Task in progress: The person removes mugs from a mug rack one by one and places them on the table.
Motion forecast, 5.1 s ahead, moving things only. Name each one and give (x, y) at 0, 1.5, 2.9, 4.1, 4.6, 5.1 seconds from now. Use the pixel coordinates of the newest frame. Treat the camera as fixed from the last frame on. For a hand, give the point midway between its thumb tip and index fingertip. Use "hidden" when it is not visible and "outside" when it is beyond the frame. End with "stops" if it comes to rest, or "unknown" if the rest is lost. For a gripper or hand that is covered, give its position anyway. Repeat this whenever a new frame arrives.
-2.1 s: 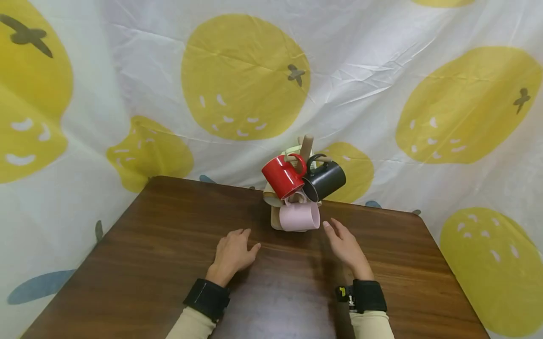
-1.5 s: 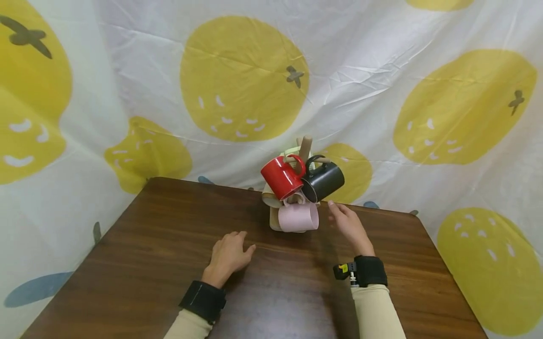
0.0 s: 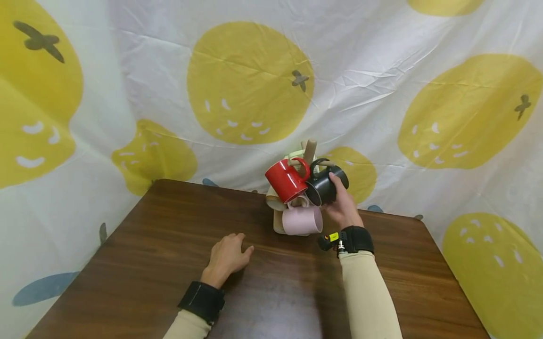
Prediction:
black mug: (327, 186) (329, 185) (344, 191) (345, 215) (336, 226) (330, 235)
left hand: (247, 236) (250, 234) (258, 229) (286, 222) (299, 219) (308, 218)
right hand: (320, 176) (323, 174) (339, 179) (339, 202) (331, 212) (324, 221)

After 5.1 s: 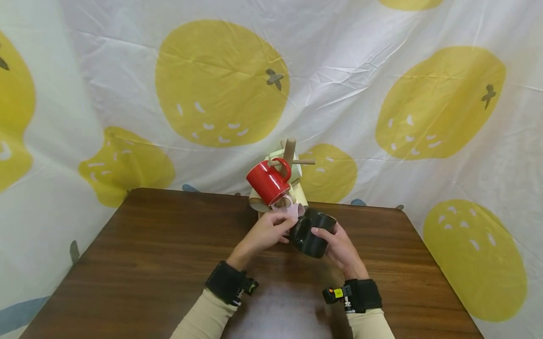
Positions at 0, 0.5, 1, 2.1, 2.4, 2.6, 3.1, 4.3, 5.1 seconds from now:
black mug: (315, 234) (311, 235) (309, 238) (304, 241) (297, 241) (289, 241) (266, 237) (205, 227) (159, 228)
left hand: (291, 219) (296, 223) (292, 226) (282, 230) (274, 231) (265, 231) (242, 230) (182, 226) (139, 231)
right hand: (308, 220) (306, 222) (303, 224) (299, 226) (301, 226) (302, 225) (302, 225) (304, 222) (306, 223)

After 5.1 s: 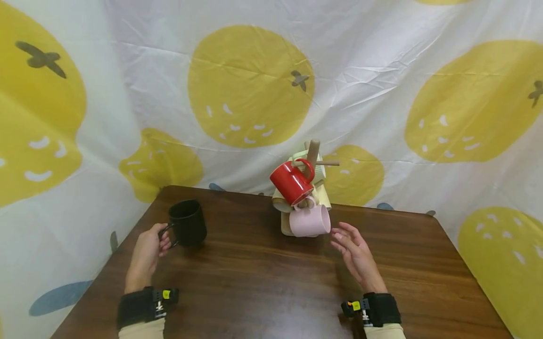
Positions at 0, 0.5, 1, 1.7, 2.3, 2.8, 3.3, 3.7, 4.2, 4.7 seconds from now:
black mug: (187, 223) (174, 225) (173, 228) stops
left hand: (170, 225) (157, 228) (158, 230) (160, 233) (162, 233) (162, 234) (152, 228) (157, 220) (173, 212) (184, 210)

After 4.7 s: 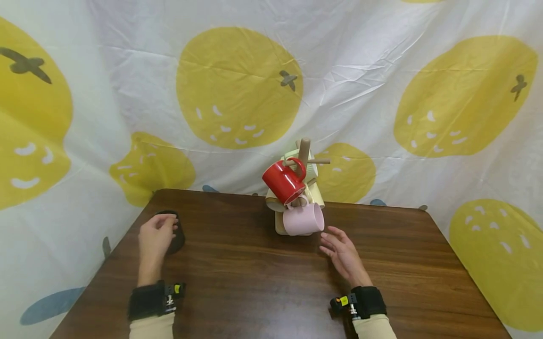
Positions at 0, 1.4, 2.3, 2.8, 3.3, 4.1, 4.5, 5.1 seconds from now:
left hand: (177, 212) (214, 218) (231, 224) (232, 224) (233, 224) (234, 224) (236, 224) (239, 224)
right hand: (318, 226) (305, 214) (304, 208) (305, 208) (305, 209) (307, 210) stops

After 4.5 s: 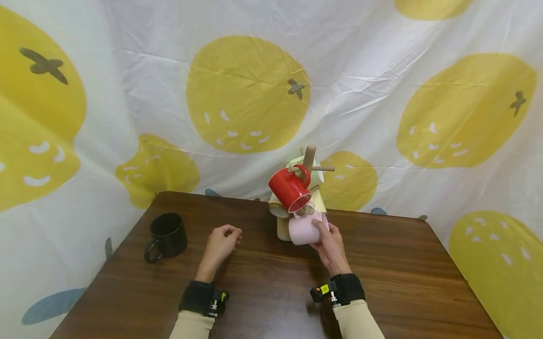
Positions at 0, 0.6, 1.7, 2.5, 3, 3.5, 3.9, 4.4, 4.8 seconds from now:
pink mug: (308, 229) (310, 230) (311, 235) (309, 241) (305, 243) (303, 244) stops
left hand: (239, 227) (242, 228) (249, 228) (255, 226) (258, 227) (260, 226) (264, 225) (270, 224) (275, 224)
right hand: (310, 216) (313, 217) (315, 221) (312, 225) (308, 228) (305, 229) (304, 228) stops

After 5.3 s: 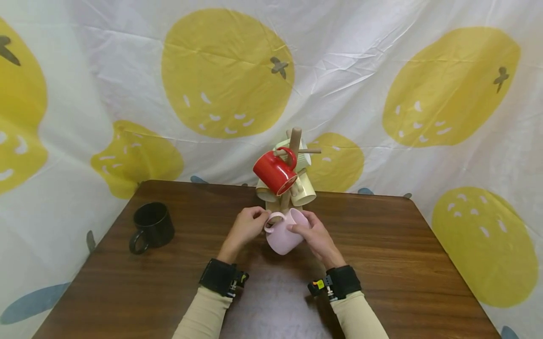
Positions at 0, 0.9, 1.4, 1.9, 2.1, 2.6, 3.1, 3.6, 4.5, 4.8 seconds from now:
pink mug: (287, 233) (284, 234) (280, 234) (279, 232) (279, 232) (274, 231) (269, 230) (259, 226) (241, 221) (231, 219)
left hand: (267, 212) (272, 217) (266, 220) (263, 218) (262, 218) (256, 219) (251, 219) (239, 218) (219, 217) (210, 217)
right hand: (287, 215) (283, 216) (279, 216) (277, 214) (276, 214) (273, 214) (273, 214) (273, 213) (271, 214) (268, 213)

